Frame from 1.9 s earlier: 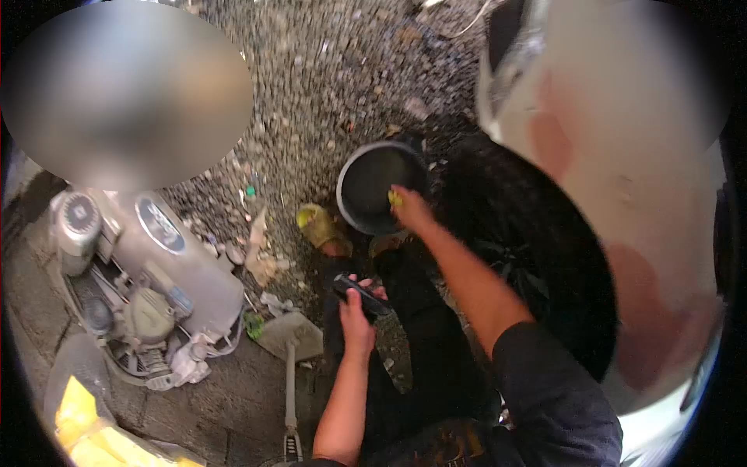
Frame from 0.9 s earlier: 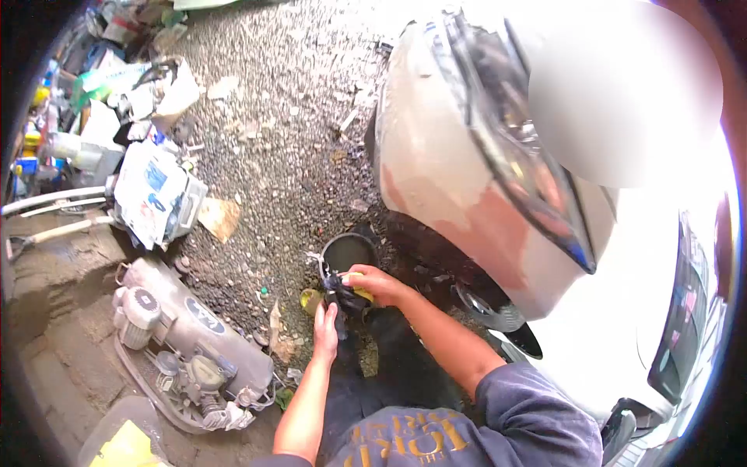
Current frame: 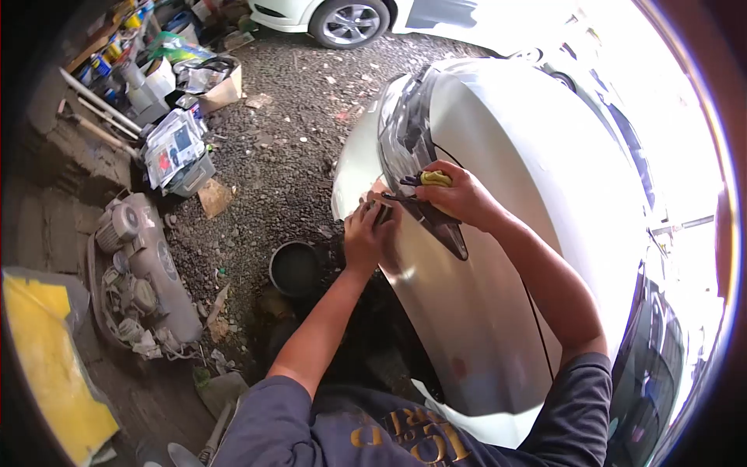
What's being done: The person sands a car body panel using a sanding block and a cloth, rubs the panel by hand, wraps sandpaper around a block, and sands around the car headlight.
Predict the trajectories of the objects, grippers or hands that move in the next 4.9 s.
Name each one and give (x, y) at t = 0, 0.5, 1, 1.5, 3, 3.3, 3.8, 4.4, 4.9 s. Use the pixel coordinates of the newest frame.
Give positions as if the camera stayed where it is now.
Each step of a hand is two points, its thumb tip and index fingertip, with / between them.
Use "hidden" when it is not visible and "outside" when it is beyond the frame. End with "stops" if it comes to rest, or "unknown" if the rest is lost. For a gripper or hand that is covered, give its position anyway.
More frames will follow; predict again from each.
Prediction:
yellow and black cloth: (430, 183) (417, 180) (417, 177) (419, 178) (416, 180) (414, 181) (414, 185) (413, 197) (414, 192)
dark sanding block: (378, 214) (371, 204) (394, 221) (391, 210) (376, 203) (385, 211) (369, 206) (391, 247) (368, 207)
left hand: (386, 222)/(376, 202) (380, 209)/(375, 193) (398, 236)/(398, 216) (393, 226)/(394, 209) (382, 208)/(380, 195) (388, 222)/(388, 204) (377, 211)/(374, 198) (395, 256)/(394, 237) (374, 218)/(370, 200)
right hand: (418, 193)/(425, 177) (405, 178)/(407, 164) (406, 173)/(406, 162) (409, 175)/(402, 171) (410, 177)/(397, 168) (407, 180)/(399, 169) (405, 181)/(400, 170) (402, 191)/(397, 181) (401, 189)/(400, 176)

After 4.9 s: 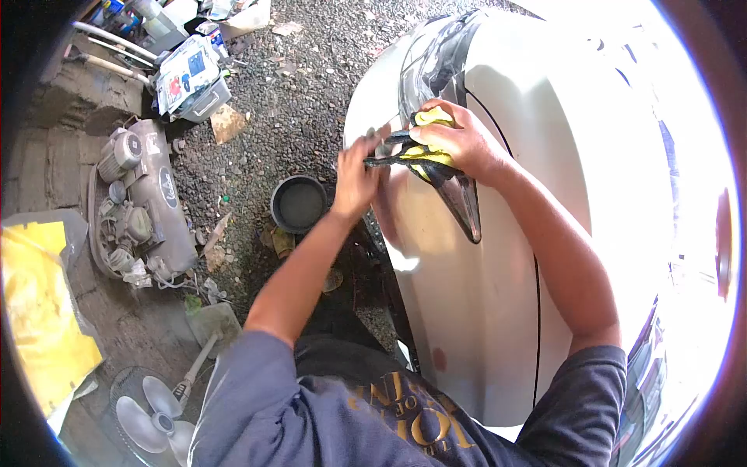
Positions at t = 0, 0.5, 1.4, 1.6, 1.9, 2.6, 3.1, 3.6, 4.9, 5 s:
dark sanding block: (373, 152) (371, 157) (399, 212) (375, 165) (394, 190) (384, 186) (382, 169) (372, 140) (368, 146) (387, 199)
left hand: (378, 166)/(378, 144) (384, 162)/(381, 139) (402, 229)/(402, 205) (387, 175)/(386, 151) (393, 207)/(397, 182) (386, 190)/(382, 170) (385, 180)/(386, 157) (375, 150)/(374, 132) (373, 158)/(372, 135) (390, 212)/(390, 186)

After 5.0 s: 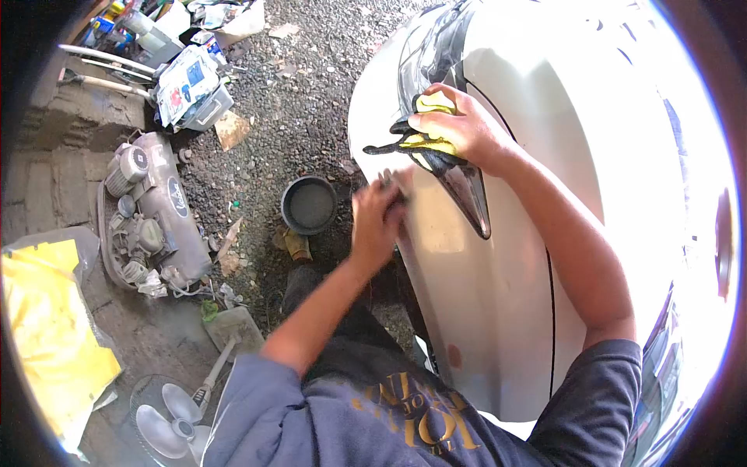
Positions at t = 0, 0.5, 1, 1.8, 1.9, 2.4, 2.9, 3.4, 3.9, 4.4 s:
dark sanding block: (393, 197) (402, 200) (388, 167) (390, 174) (372, 131) (392, 158) (398, 186) (393, 170) (376, 132) (383, 162)
left hand: (398, 210)/(396, 184) (405, 220)/(401, 195) (396, 177)/(389, 158) (393, 186)/(390, 161) (380, 142)/(375, 120) (392, 176)/(391, 154) (401, 197)/(400, 172) (396, 179)/(392, 153) (380, 141)/(376, 120) (394, 169)/(387, 144)

